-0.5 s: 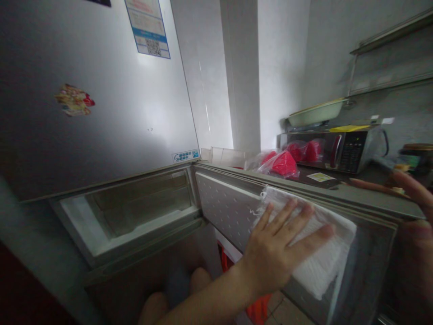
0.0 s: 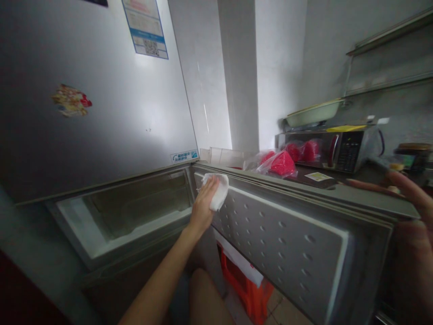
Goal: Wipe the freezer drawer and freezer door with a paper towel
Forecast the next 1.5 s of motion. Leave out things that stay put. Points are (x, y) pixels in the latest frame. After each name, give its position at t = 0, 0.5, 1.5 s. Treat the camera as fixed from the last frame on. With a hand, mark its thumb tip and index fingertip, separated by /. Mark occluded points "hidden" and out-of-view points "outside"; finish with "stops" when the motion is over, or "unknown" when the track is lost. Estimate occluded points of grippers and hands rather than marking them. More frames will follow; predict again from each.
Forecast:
white paper towel: (216, 190) (332, 252) (353, 255)
left hand: (215, 198)/(221, 180) (328, 262)/(360, 238) (344, 258)/(378, 235)
right hand: (397, 213)/(394, 177) (431, 217)/(397, 178) (427, 211)/(385, 186)

